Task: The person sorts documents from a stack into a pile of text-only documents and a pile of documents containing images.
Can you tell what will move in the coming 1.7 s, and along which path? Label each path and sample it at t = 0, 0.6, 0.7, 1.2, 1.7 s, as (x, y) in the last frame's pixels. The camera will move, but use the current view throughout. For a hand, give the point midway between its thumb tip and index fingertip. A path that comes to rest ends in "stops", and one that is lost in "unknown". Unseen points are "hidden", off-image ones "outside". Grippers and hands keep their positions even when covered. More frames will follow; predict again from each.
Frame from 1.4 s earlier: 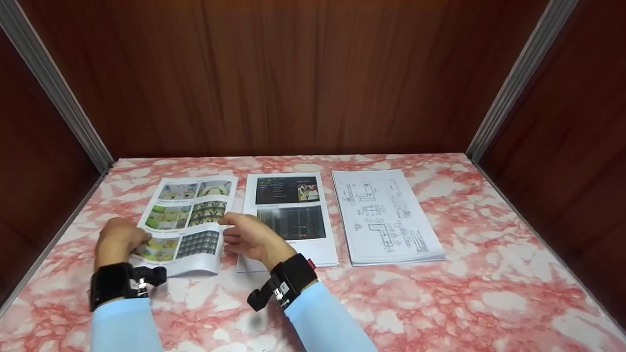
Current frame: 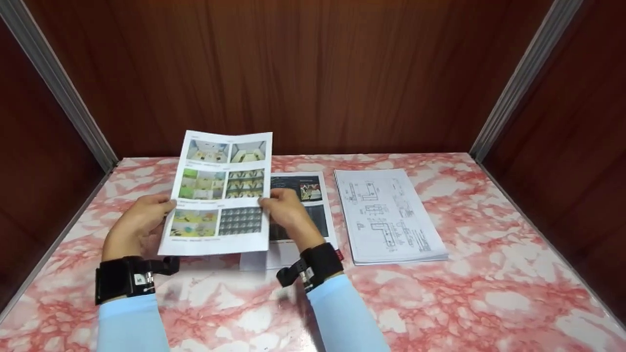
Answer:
printed sheet with six color photos: (221, 194) (275, 190) (281, 195) (286, 211) (288, 214)
left hand: (185, 195) (239, 197) (244, 201) (253, 215) (253, 219)
right hand: (264, 196) (316, 193) (321, 198) (330, 211) (332, 215)

